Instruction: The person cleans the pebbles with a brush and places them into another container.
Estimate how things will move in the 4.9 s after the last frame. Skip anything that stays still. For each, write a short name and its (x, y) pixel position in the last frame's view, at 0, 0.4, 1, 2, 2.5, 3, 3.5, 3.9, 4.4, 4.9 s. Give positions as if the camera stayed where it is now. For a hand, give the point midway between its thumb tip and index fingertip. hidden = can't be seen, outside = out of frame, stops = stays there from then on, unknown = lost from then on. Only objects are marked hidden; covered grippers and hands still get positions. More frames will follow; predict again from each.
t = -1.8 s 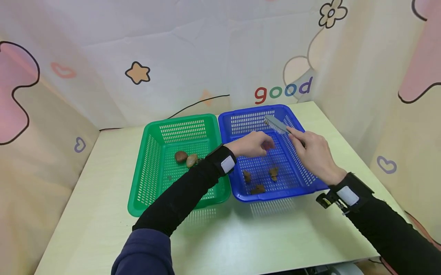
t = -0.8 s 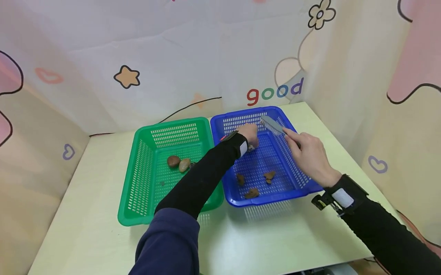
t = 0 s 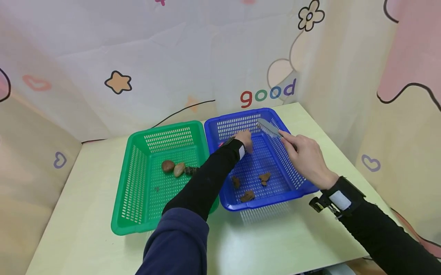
gray-blue scrub brush: (276, 131) (276, 132) (278, 134) (272, 134) (260, 137) (257, 137) (252, 133) stops
green-gray mottled pebble: hidden hidden hidden (247, 141) (240, 140) (237, 140) (236, 137) (232, 137) stops
brown clump of mud: hidden hidden hidden (251, 134) (239, 134) (235, 137) (233, 135) stops
left hand: (252, 141) (251, 143) (248, 141) (251, 130) (244, 129) (239, 128) (237, 126) stops
right hand: (280, 136) (281, 137) (282, 138) (276, 138) (265, 142) (261, 142) (257, 140) stops

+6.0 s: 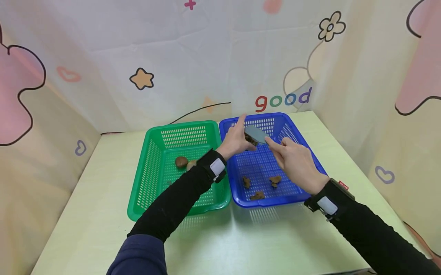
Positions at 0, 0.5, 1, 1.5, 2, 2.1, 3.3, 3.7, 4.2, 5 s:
gray-blue scrub brush: (263, 137) (260, 140) (261, 142) (260, 144) (268, 142) (267, 140) (269, 142) (269, 144) (279, 140) (278, 140)
green-gray mottled pebble: (249, 141) (247, 140) (248, 141) (252, 138) (243, 140) (242, 140) (242, 143) (242, 141) (241, 129) (237, 128)
brown clump of mud: hidden hidden hidden hidden (246, 137) (246, 137) (247, 138) (247, 138) (258, 134) (257, 135)
left hand: (252, 131) (250, 132) (250, 134) (250, 135) (245, 133) (246, 133) (246, 136) (245, 136) (244, 128) (242, 130)
right hand: (269, 146) (268, 146) (268, 147) (268, 148) (273, 148) (273, 147) (274, 149) (275, 151) (284, 146) (283, 147)

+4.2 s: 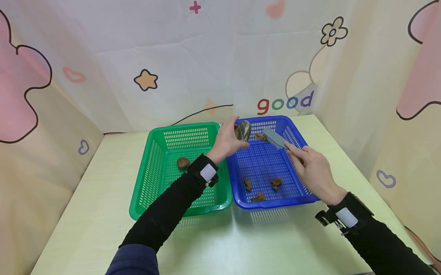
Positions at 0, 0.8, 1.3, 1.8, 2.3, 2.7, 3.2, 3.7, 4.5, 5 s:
gray-blue scrub brush: (281, 142) (280, 143) (278, 143) (275, 144) (273, 144) (271, 144) stops
green-gray mottled pebble: (243, 131) (239, 130) (235, 131) (227, 132) (221, 133) (215, 134) (210, 135) (205, 137) (195, 140) (189, 143)
brown clump of mud: (260, 137) (259, 138) (257, 139) (253, 139) (252, 139) (250, 140) stops
left hand: (246, 130) (244, 132) (239, 132) (233, 133) (227, 134) (221, 135) (216, 136) (211, 137) (202, 140) (197, 142)
right hand: (286, 148) (284, 149) (282, 150) (279, 150) (277, 150) (275, 150) stops

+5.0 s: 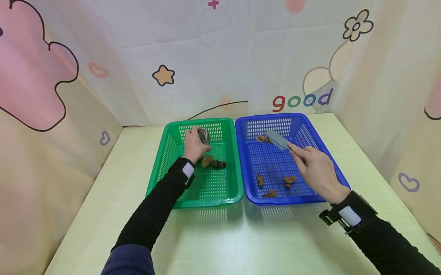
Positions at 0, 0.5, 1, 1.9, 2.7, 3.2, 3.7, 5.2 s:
green-gray mottled pebble: (203, 137) (197, 140) (193, 143) (186, 152) (186, 162) hidden hidden (185, 160)
left hand: (211, 137) (204, 140) (199, 143) (196, 154) (196, 160) (196, 158) (209, 141) (253, 135)

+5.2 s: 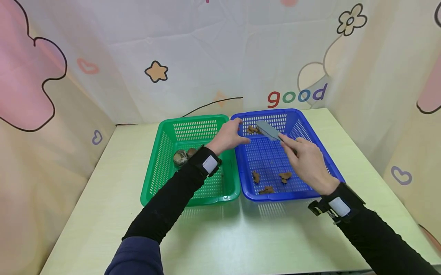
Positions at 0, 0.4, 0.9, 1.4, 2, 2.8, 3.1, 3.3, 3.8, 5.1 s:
gray-blue scrub brush: (276, 134) (271, 133) (277, 131) (289, 129) (294, 129) (299, 130) (302, 128) (304, 127) (305, 120) (275, 142)
brown clump of mud: (253, 130) (251, 128) (255, 127) (258, 129) (262, 132) (263, 142) (289, 143) (289, 143) (289, 143) hidden
left hand: (249, 132) (261, 130) (263, 132) (268, 142) (263, 139) (265, 140) (263, 140) (261, 138) (243, 136) (224, 141)
right hand: (279, 140) (276, 140) (282, 137) (293, 135) (297, 135) (302, 136) (304, 134) (306, 133) (306, 131) (277, 147)

